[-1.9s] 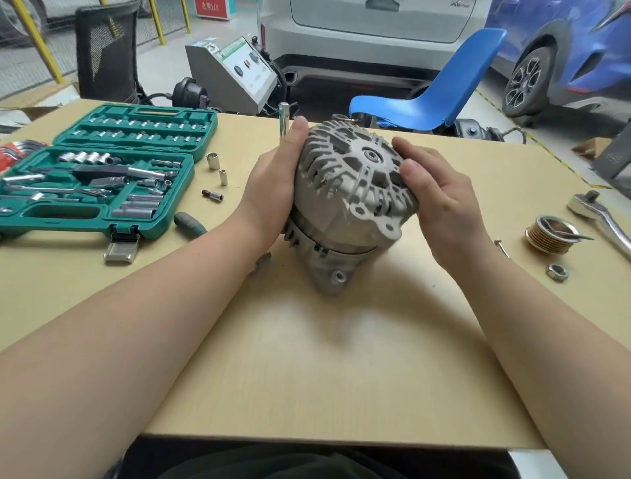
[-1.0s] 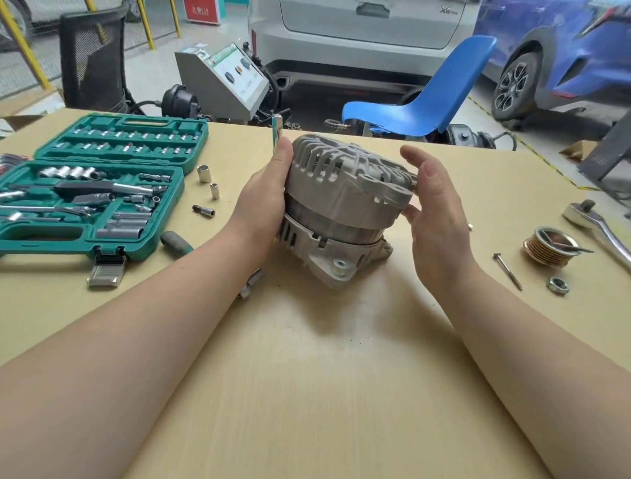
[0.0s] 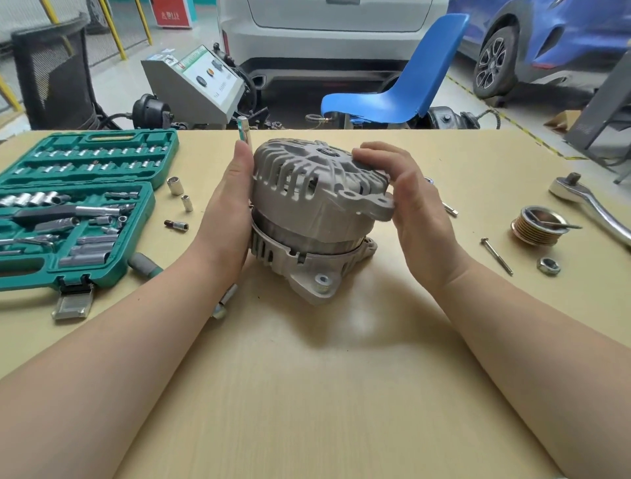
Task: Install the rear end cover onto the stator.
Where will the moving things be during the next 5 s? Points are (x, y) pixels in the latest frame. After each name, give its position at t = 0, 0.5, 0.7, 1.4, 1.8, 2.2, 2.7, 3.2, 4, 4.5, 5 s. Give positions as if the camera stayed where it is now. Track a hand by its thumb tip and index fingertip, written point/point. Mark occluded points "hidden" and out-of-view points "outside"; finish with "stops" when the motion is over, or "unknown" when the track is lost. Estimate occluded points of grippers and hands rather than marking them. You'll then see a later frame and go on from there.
slotted silver end cover: (317, 186) (323, 228) stops
generator housing with stator: (311, 255) (308, 306) stops
left hand: (248, 135)/(284, 153) (268, 161)/(297, 175) (261, 156)/(296, 184) (259, 157)/(297, 181) (265, 164)/(280, 200) (270, 154)/(309, 177) (279, 174)/(307, 190) (235, 156)/(266, 167) (250, 155)/(308, 182) (261, 146)/(303, 175) (264, 152)/(307, 181)
right hand: (400, 159)/(353, 157) (359, 189)/(342, 172) (369, 180)/(346, 172) (379, 163)/(366, 185) (371, 172)/(364, 203) (367, 174)/(354, 201) (368, 172)/(356, 202) (370, 171)/(362, 180) (367, 176)/(391, 221) (369, 180)/(384, 215) (367, 181)/(395, 211)

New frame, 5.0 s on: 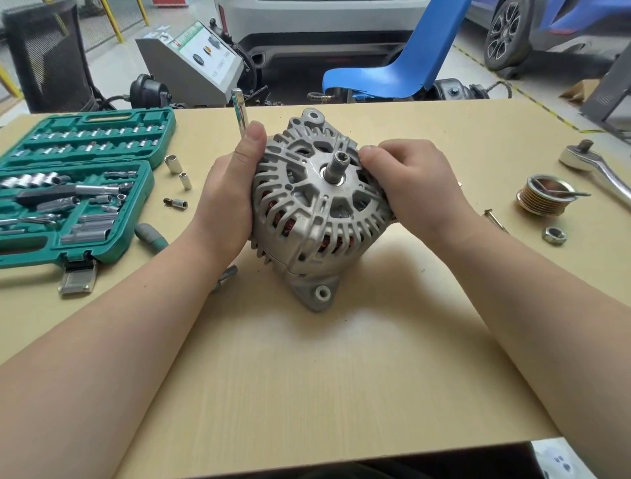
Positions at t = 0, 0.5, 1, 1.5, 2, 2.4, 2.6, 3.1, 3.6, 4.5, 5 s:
slotted silver end cover: (320, 196) (322, 195) (322, 195) (331, 186) (376, 141) (359, 140) (362, 104) (350, 141) (337, 165) (334, 184) (334, 185)
left hand: (257, 119)/(303, 151) (235, 130)/(287, 146) (238, 111)/(298, 140) (239, 100)/(305, 132) (245, 9)/(348, 42) (294, 105)/(295, 40) (287, 56)/(288, 15) (279, 141)/(281, 81) (261, 203)/(273, 130) (259, 219)/(273, 149) (262, 225)/(277, 155)
right hand: (364, 149)/(394, 180) (384, 120)/(374, 170) (378, 123)/(358, 154) (385, 125)/(364, 149) (427, 87)/(391, 95) (396, 111)/(358, 119) (402, 97)/(372, 111) (414, 102)/(372, 117) (396, 121)/(372, 130) (390, 137)/(362, 136) (390, 138)/(360, 126)

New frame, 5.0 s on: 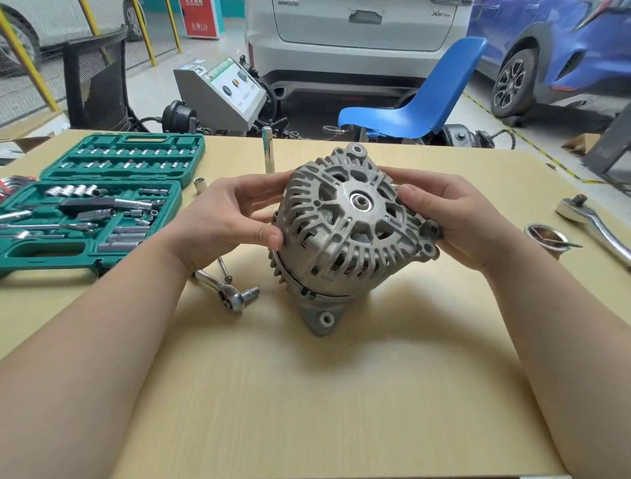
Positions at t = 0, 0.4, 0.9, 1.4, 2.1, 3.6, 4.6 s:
slotted silver end cover: (350, 219) (350, 218) (351, 220) (343, 226) (327, 234) (414, 245) (391, 239)
generator housing with stator: (317, 296) (317, 296) (317, 296) (317, 296) (308, 305) (372, 273) (348, 236)
left hand: (286, 251)/(299, 188) (284, 222)/(298, 182) (315, 194)/(314, 148) (282, 158)/(325, 186) (299, 176)/(322, 182) (452, 181)/(412, 171) (332, 169)/(356, 193)
right hand: (402, 185)/(375, 171) (396, 186)/(380, 170) (385, 193)/(372, 169) (365, 199)/(353, 168) (339, 208)/(340, 174) (432, 235)/(429, 197) (426, 186)/(384, 194)

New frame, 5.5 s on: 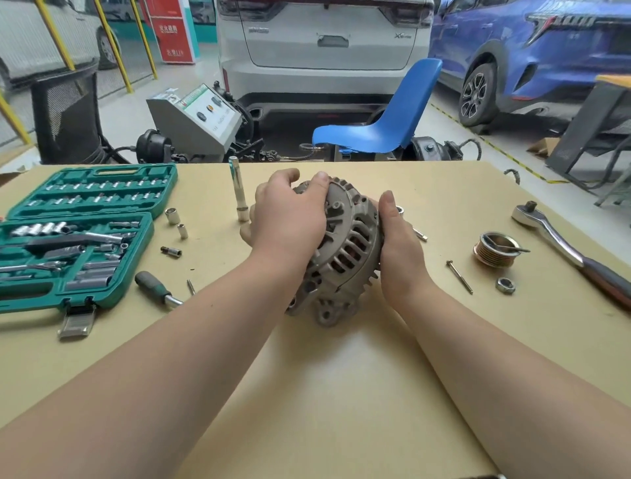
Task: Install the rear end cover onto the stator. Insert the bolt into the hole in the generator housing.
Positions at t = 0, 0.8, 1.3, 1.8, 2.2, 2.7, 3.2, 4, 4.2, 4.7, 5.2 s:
slotted silver end cover: (363, 272) (344, 294) (331, 292) (314, 286) (316, 290) (318, 292) (323, 290) (323, 290) (329, 288) (327, 289) (320, 290)
generator housing with stator: (330, 242) (319, 236) (320, 237) (323, 234) (323, 234) (319, 234) (319, 233) (319, 233) (321, 235) (318, 234) (305, 235)
long steel bolt: (459, 278) (459, 278) (459, 278) (459, 278) (459, 278) (459, 278) (459, 278) (459, 278) (460, 278) (420, 193) (302, 243)
left hand: (317, 163)/(298, 166) (282, 187)/(289, 207) (274, 210)/(287, 240) (280, 197)/(300, 215) (277, 213)/(299, 212) (269, 222)/(281, 216) (221, 193)/(233, 191) (296, 310)/(271, 188) (298, 295)/(267, 186) (302, 297)/(269, 181) (298, 293)/(274, 190)
right hand: (384, 193)/(346, 206) (364, 200)/(355, 195) (354, 194)/(338, 199) (365, 196)/(337, 198) (361, 195)/(329, 200) (357, 197)/(327, 200) (389, 178)/(355, 186) (416, 228)/(424, 228) (442, 258)/(449, 250) (430, 187)/(414, 171) (318, 226)/(312, 217)

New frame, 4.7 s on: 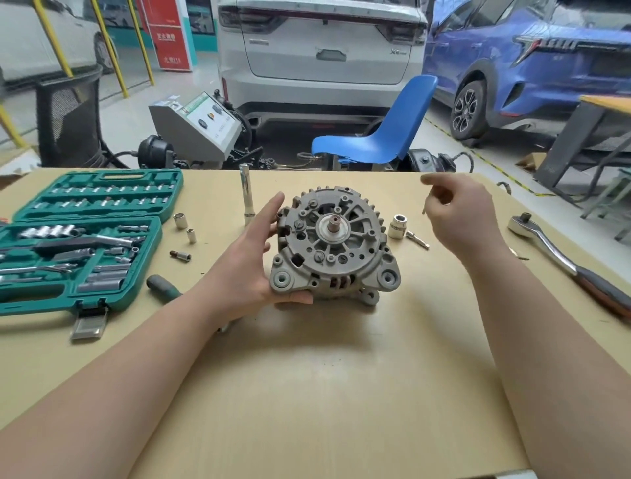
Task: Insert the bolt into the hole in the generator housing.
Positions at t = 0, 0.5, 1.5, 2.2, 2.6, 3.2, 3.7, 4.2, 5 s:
generator housing with stator: (331, 240) (318, 241) (317, 239) (318, 238) (317, 238) (316, 238) (331, 239) stops
long steel bolt: (428, 202) (325, 248) (306, 281) hidden hidden (311, 278) stops
long steel bolt: (512, 258) (512, 258) (512, 258) (512, 258) (512, 258) (512, 258) (512, 258) (472, 251) (411, 241)
grooved brass pulley: (497, 258) (497, 258) (497, 258) (497, 258) (497, 258) (497, 258) (497, 258) (475, 257) (418, 253)
left hand: (317, 300)/(286, 189) (313, 297)/(289, 197) (317, 302)/(290, 204) (318, 297)/(296, 206) (320, 295)/(298, 208) (318, 295)/(296, 206) (315, 303)/(300, 207) (324, 306)/(299, 202) (314, 303)/(298, 208)
right hand: (436, 197)/(420, 182) (335, 232)/(330, 223) (305, 270)/(320, 268) (309, 268)/(312, 272) (308, 270)/(310, 272) (293, 276)/(314, 253) (503, 230)/(499, 226) (480, 235)/(461, 236) (409, 240)/(417, 247)

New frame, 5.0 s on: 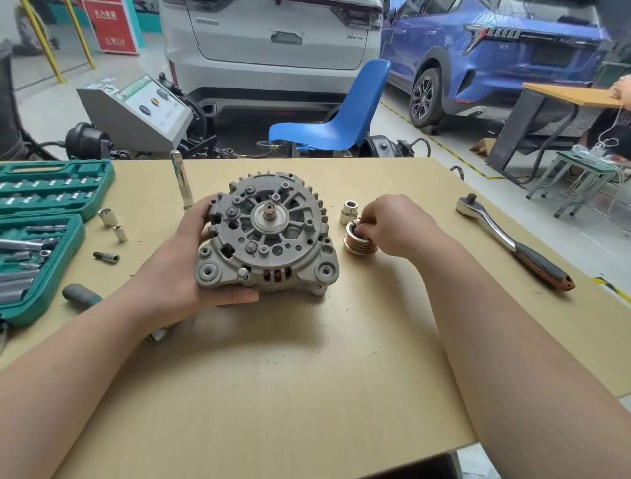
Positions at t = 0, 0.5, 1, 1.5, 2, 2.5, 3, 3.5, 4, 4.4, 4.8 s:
generator housing with stator: (268, 229) (269, 229) (269, 228) (269, 228) (269, 228) (245, 227) stops
long steel bolt: (359, 227) (370, 226) (397, 226) (387, 220) (365, 186) (332, 221) (277, 225) (269, 247) (274, 253) stops
left hand: (254, 299)/(226, 196) (254, 299)/(227, 196) (251, 303)/(214, 181) (250, 303)/(218, 186) (253, 302)/(223, 185) (209, 280)/(202, 192) (215, 286)/(219, 233) (220, 288)/(216, 236) (218, 284)/(217, 238) stops
right hand: (359, 226)/(367, 233) (387, 221)/(376, 217) (410, 223)/(400, 220) (391, 217)/(387, 215) (369, 198)/(361, 169) (334, 239)/(318, 216) (282, 229)/(278, 215) (280, 240)/(270, 237) (285, 245)/(280, 250) (280, 255)/(283, 251) (279, 251)/(280, 250)

